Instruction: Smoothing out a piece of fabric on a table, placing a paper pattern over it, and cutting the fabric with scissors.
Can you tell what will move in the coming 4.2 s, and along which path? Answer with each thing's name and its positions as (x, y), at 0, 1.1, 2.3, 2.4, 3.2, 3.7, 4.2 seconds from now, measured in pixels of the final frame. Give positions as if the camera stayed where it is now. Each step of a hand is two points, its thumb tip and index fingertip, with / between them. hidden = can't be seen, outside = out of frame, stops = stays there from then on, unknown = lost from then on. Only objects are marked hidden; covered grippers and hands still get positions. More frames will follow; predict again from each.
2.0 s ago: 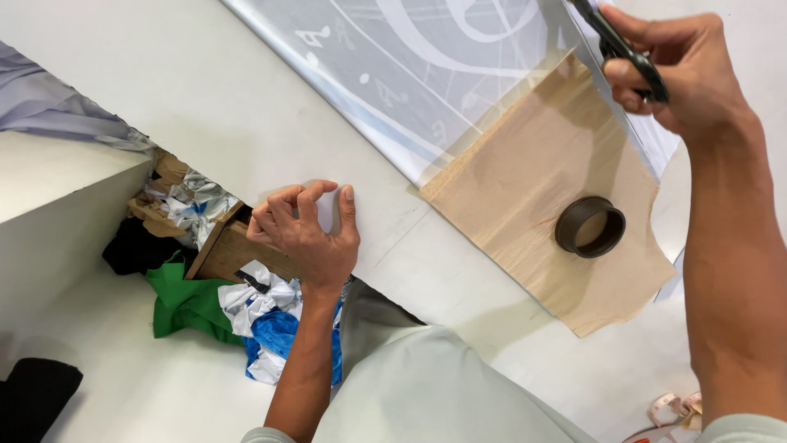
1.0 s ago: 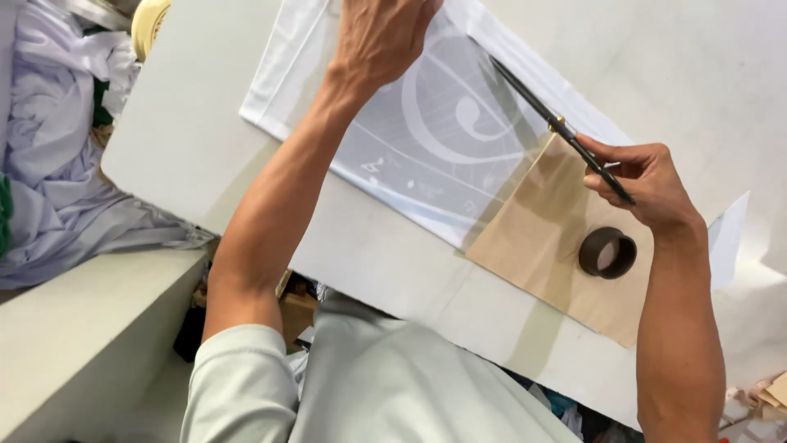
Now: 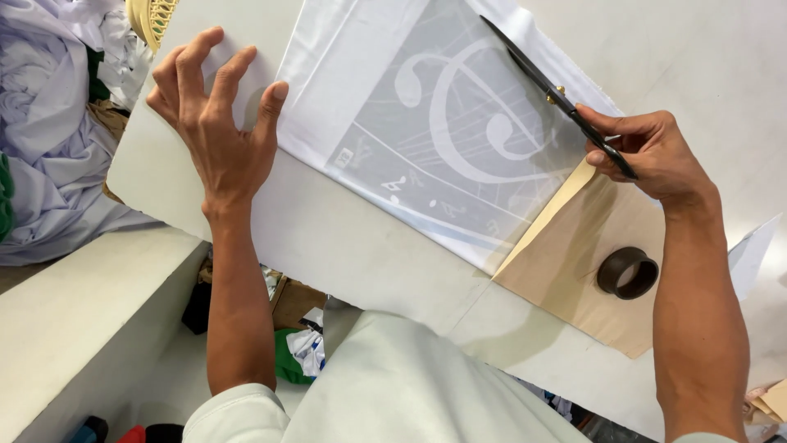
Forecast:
black tailor's scissors: (558, 98) (530, 58) (504, 13) (504, 14) (589, 179) (477, 240) (338, 262)
long white fabric strip: (572, 76) (572, 76) (572, 76) (572, 76) (572, 76) (572, 76) outside
left hand: (278, 80)/(257, 57) (272, 76)/(256, 48) (260, 68)/(248, 51) (260, 67)/(248, 52) (238, 63)/(231, 52) outside outside
right hand: (587, 157)/(576, 111) (557, 117)/(543, 67) (542, 78)/(524, 25) (545, 77)/(527, 26) (587, 276)/(553, 182) (431, 280)/(457, 238) (281, 314)/(340, 268)

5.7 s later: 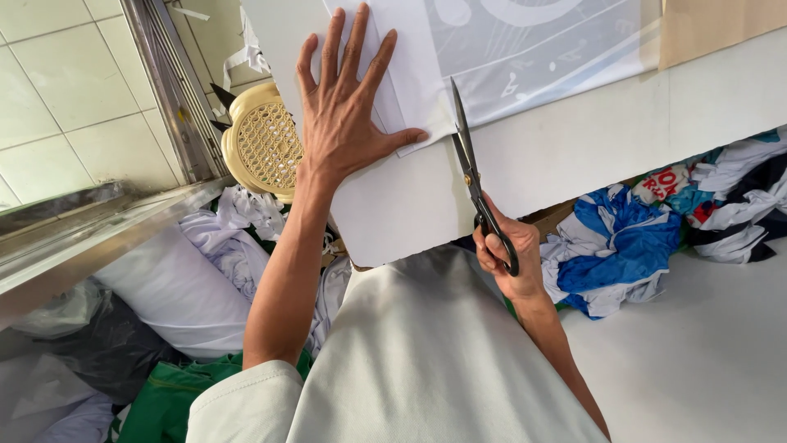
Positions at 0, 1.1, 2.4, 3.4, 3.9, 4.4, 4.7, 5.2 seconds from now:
black tailor's scissors: (471, 178) (459, 139) (443, 78) (432, 25) (557, 92) outside outside outside
wide white fabric offcut: (408, 68) (408, 68) (408, 68) (408, 68) (349, 94) hidden hidden hidden
left hand: (434, 136)/(394, 34) (430, 141)/(393, 33) (426, 142)/(388, 30) (425, 141)/(385, 33) (357, 151)/(336, 141) (476, 238)/(475, 195) (618, 207)/(620, 176) outside
right hand: (484, 240)/(482, 196) (466, 200)/(470, 157) (461, 131)/(458, 96) (447, 83)/(445, 44) (572, 186)/(551, 103) outside outside outside

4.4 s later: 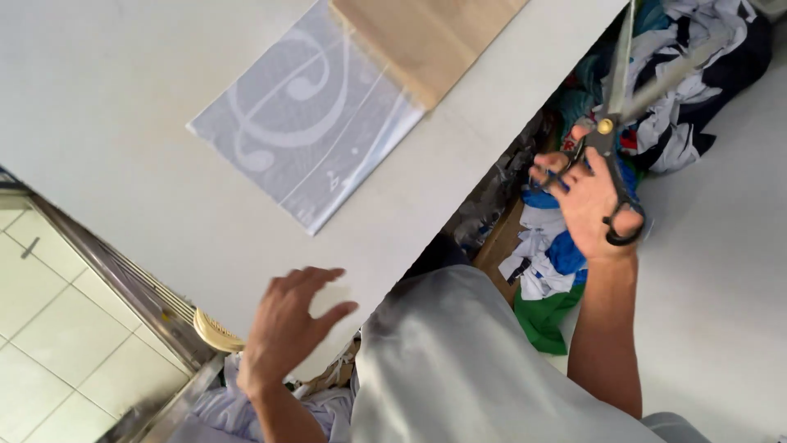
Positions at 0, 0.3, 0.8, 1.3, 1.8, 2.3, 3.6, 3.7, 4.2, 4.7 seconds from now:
black tailor's scissors: (606, 127) (683, 22) outside outside outside stops
grey-blue fabric with treble clef print: (307, 117) (307, 117) (307, 117) (307, 117) (307, 117) (307, 117) (307, 117) (307, 117) (307, 117) (402, 41)
brown paper pattern: (424, 37) (424, 37) (424, 37) (424, 37) (424, 37) (424, 37) outside outside outside outside
small pale fabric scrap: hidden hidden outside (547, 44) hidden hidden hidden hidden hidden hidden
left hand: (356, 307)/(343, 271) (437, 223)/(428, 199) outside (552, 43)/(530, 38) (587, 97)/(572, 92) (461, 76)/(448, 79) (473, 110)/(476, 111) (475, 109)/(477, 111) (466, 110)/(466, 107) (341, 221)/(323, 199)
right hand: (596, 181)/(576, 134) (654, 67)/(652, 47) outside outside outside outside outside outside outside outside

